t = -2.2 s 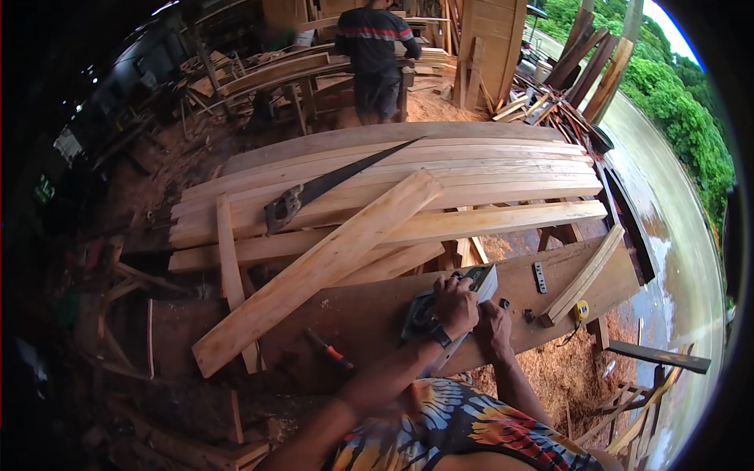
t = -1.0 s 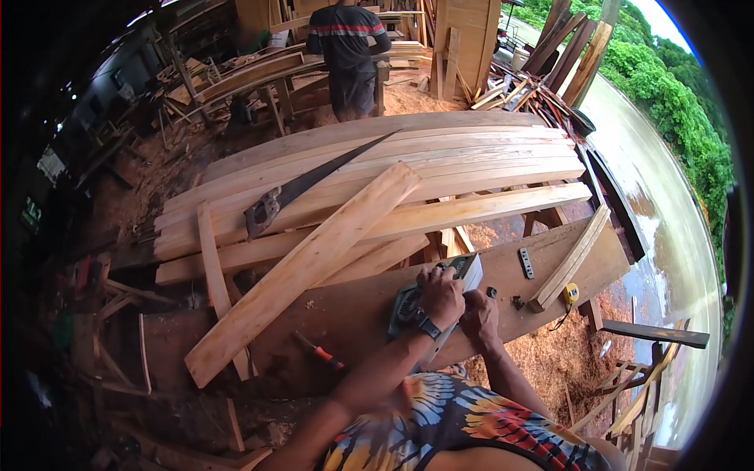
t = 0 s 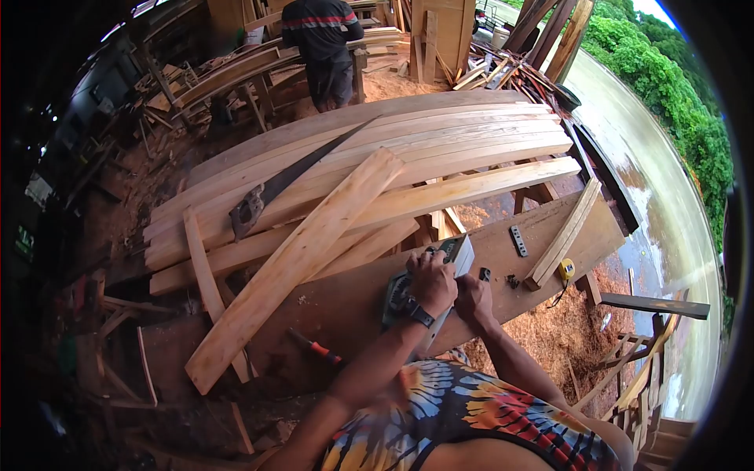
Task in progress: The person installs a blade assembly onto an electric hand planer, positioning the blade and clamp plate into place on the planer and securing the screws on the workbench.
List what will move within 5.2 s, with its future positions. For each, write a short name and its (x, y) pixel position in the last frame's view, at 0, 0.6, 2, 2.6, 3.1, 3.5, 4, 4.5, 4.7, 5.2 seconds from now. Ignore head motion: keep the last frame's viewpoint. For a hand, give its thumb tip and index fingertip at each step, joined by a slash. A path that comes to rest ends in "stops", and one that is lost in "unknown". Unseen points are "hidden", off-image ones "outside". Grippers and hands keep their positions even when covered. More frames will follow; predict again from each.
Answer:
right hand: (457, 284)/(456, 286) (452, 286)/(455, 286) (481, 291)/(478, 289) (459, 291)/(455, 286) (458, 291)/(458, 288) stops

